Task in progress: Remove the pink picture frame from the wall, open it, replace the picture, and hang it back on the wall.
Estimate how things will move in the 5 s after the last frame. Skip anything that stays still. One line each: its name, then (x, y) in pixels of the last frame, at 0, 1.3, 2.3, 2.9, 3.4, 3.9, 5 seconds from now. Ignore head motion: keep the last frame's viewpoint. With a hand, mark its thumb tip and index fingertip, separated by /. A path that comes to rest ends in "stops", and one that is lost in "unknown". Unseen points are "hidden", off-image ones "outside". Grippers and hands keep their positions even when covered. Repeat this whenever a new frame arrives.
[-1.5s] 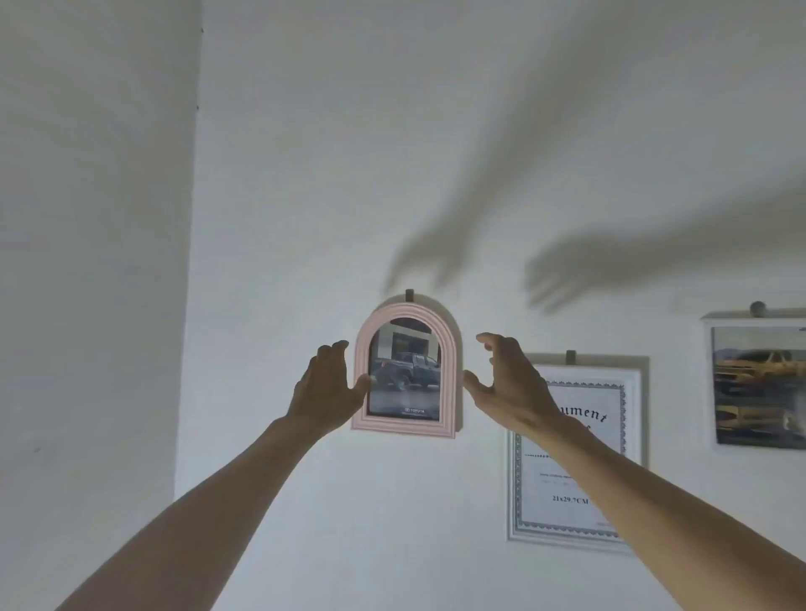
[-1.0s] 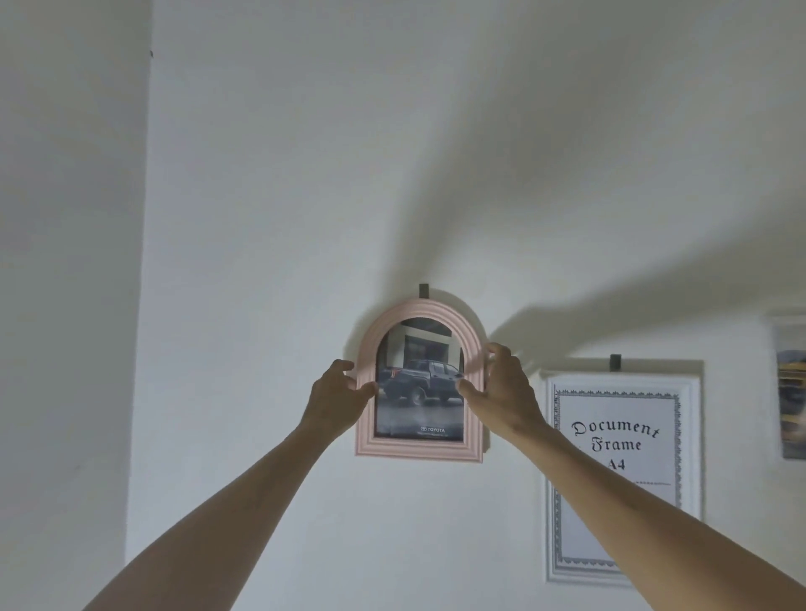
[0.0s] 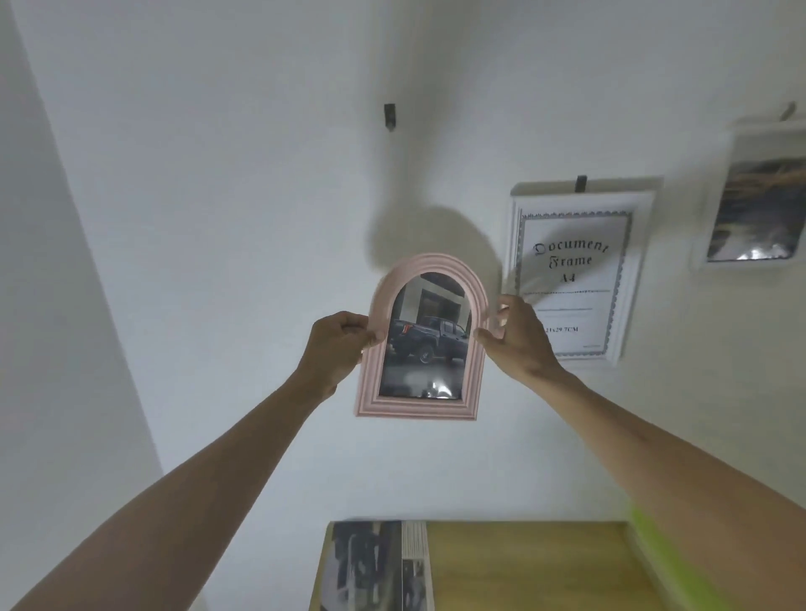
pink arched picture frame: (423, 338) (510, 603) (463, 610) outside outside outside outside
stained arched backing board: hidden (502, 598) (464, 609) (454, 610) outside (526, 594) outside
dark pickup picture with cream back: (426, 338) hidden hidden hidden hidden outside outside
left hand: (384, 335)/(373, 329) (454, 589)/(441, 535) (410, 595)/(406, 569) outside/(388, 598) outside/(385, 580) outside/(406, 595) outside/(442, 597)
right hand: (476, 333)/(492, 308) (576, 549)/(549, 512) (490, 509)/(483, 501) (477, 518)/(470, 500) (513, 609)/(505, 559) (589, 609)/(580, 562) outside/(603, 589)

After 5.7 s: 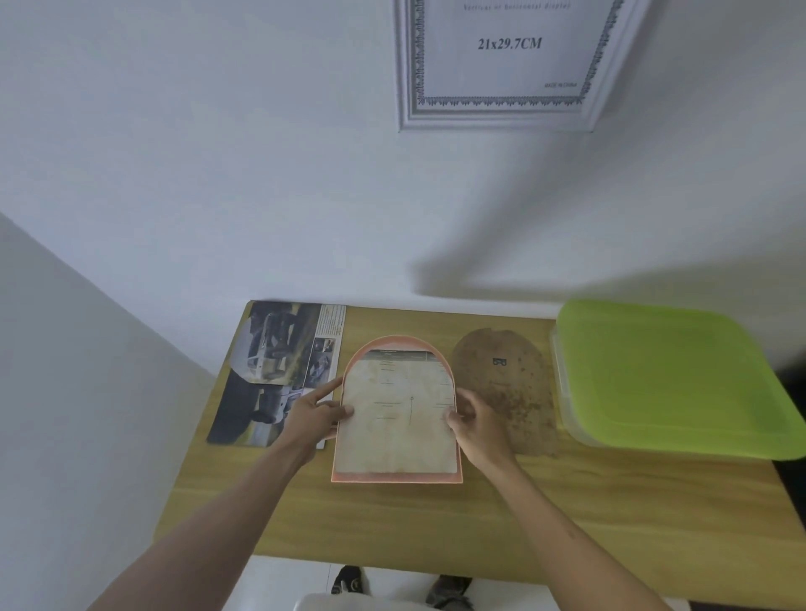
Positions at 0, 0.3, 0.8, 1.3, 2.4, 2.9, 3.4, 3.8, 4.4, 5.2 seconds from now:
pink arched picture frame: (398, 409) (393, 419) (382, 425) stops
dark pickup picture with cream back: (398, 412) (390, 422) (377, 431) (376, 432) (367, 429) (383, 432) (452, 480) (589, 533) (642, 535) (627, 513)
left hand: (353, 413)/(343, 381) (348, 424)/(340, 389) (330, 429)/(339, 410) (350, 432)/(334, 405) (338, 432)/(340, 422) (344, 421)/(335, 414) (407, 473)/(406, 471) (534, 521)/(530, 517) (613, 545)/(596, 488) (500, 471)/(484, 443)
right hand: (444, 410)/(451, 390) (424, 410)/(444, 381) (417, 422)/(433, 395) (401, 434)/(431, 416) (385, 438)/(404, 412) (410, 443)/(421, 422) (494, 489)/(506, 467) (629, 541)/(642, 512) (652, 532)/(659, 494) (534, 485)/(545, 465)

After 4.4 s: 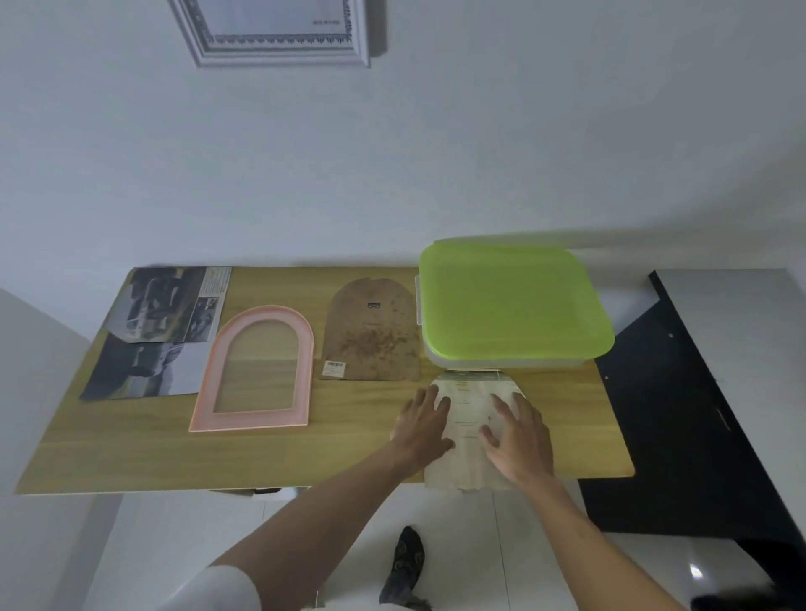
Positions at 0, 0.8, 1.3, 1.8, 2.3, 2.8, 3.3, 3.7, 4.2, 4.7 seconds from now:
arched white truck brochure cutout: (166, 305) (166, 305) (166, 305) (161, 300) (155, 297) (103, 269) (163, 248) (221, 319) (224, 354) (216, 359)
left hand: (450, 442)/(442, 399) (350, 389)/(340, 368) (167, 341)/(155, 330) (144, 339)/(143, 308) (139, 346)/(138, 340) (101, 276)/(95, 269) (141, 259)/(135, 248) (201, 330)/(202, 302) (215, 376)/(213, 338) (216, 376)/(217, 346)
right hand: (485, 429)/(496, 398) (383, 399)/(394, 382) (211, 347)/(219, 324) (164, 334)/(175, 304) (179, 332)/(178, 326) (151, 273)/(132, 258) (224, 253)/(236, 232) (280, 328)/(289, 308) (281, 360)/(299, 339) (277, 365)/(297, 345)

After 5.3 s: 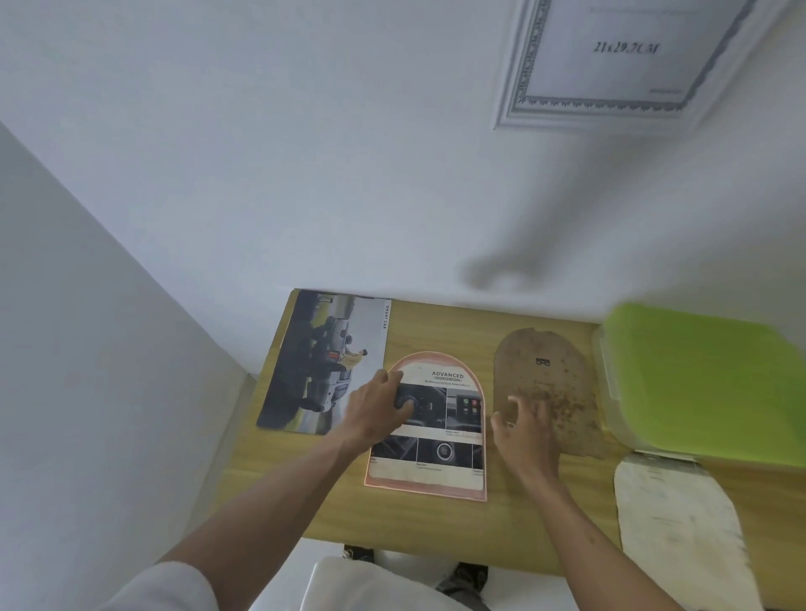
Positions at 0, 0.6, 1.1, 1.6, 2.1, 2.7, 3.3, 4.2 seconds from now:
stained arched backing board: (547, 391) (549, 389) (511, 374) (435, 413) (434, 430) stops
arched white truck brochure cutout: (429, 425) (478, 433) (478, 433) hidden hidden hidden hidden hidden
left hand: (414, 397)/(401, 376) (523, 404)/(514, 398) (461, 383)/(473, 360) (376, 451)/(384, 403) (368, 455)/(382, 432) (382, 435)/(404, 373) (403, 415)/(419, 371) (392, 429)/(389, 390)
right hand: (498, 413)/(511, 397) (570, 445)/(596, 425) (552, 419)/(565, 400) (476, 461)/(494, 426) (470, 487)/(490, 453) (468, 486)/(474, 386) (470, 486)/(455, 378) (471, 443)/(479, 430)

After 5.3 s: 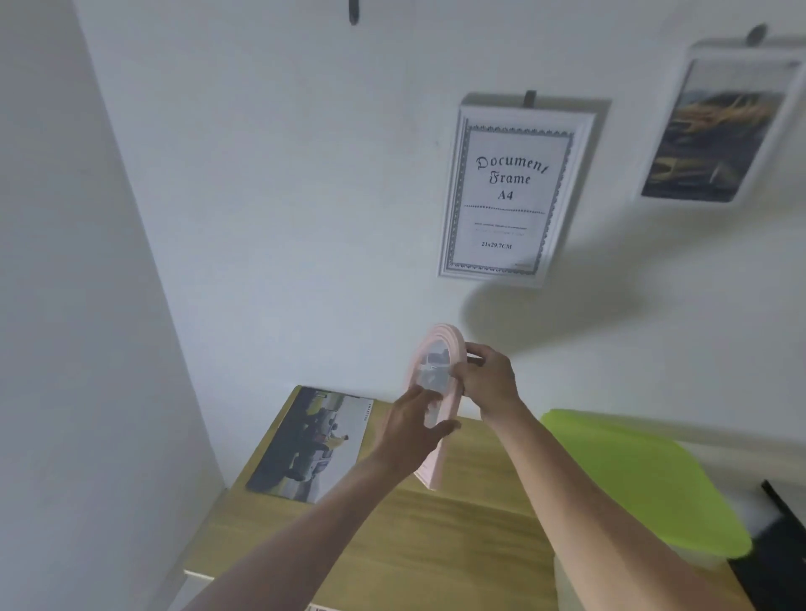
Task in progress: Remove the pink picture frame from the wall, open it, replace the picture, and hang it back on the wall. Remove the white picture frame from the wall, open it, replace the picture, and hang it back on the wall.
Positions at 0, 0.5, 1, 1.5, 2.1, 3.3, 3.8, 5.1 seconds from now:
pink arched picture frame: (435, 403) (427, 311) (365, 148) (352, 113) (356, 118) (348, 120) stops
arched white truck brochure cutout: (433, 378) (424, 312) (367, 148) (356, 114) (358, 118) (349, 120) stops
white A4 document frame: (508, 195) (508, 195) (508, 195) (508, 195) (508, 195) (508, 195) (509, 202) (399, 405)
left hand: (456, 422)/(442, 397) (385, 271)/(383, 258) (320, 98)/(305, 60) (304, 69)/(292, 27) (312, 81)/(300, 37) (422, 146)/(418, 113) (459, 182)/(458, 172) (400, 376)/(396, 369)
right hand: (453, 373)/(453, 350) (495, 268)/(491, 247) (404, 94)/(417, 54) (387, 66)/(390, 31) (396, 85)/(396, 49) (518, 124)/(550, 93) (561, 194)/(573, 175) (424, 342)/(434, 342)

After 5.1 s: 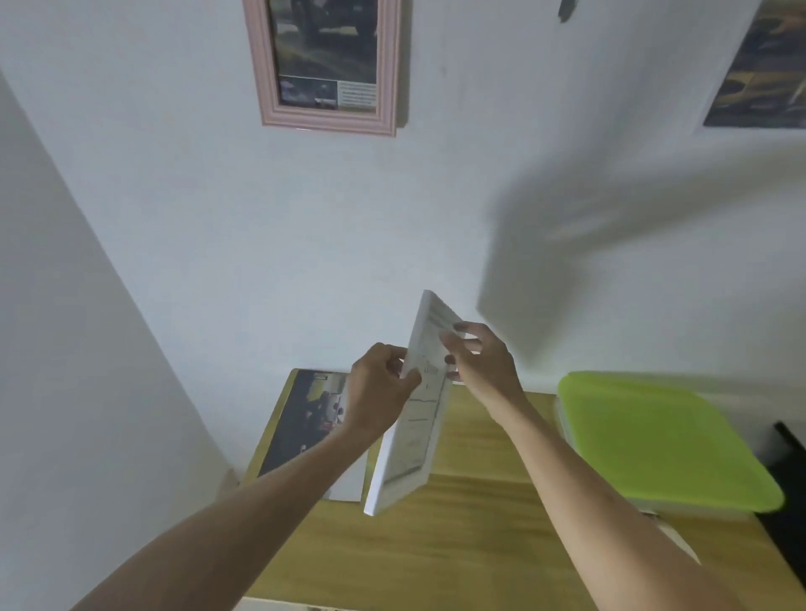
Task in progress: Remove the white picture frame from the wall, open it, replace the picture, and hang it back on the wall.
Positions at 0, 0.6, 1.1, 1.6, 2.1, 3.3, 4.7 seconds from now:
white A4 document frame: (417, 401) (428, 434) (435, 474) (416, 484) (409, 487) stops
rectangular brown backing board: hidden (427, 434) (435, 474) (417, 482) (413, 484) (414, 480) (517, 476)
left hand: (417, 372)/(412, 363) (404, 394)/(386, 377) (377, 456)/(377, 448) (367, 460)/(368, 455) (369, 474)/(362, 465) (361, 476)/(356, 468) (477, 503)/(480, 500)
right hand: (444, 330)/(454, 326) (480, 379)/(474, 360) (487, 408)/(493, 410) (478, 463)/(468, 436) (462, 477)/(463, 480) (457, 496)/(457, 482) (552, 496)/(555, 487)

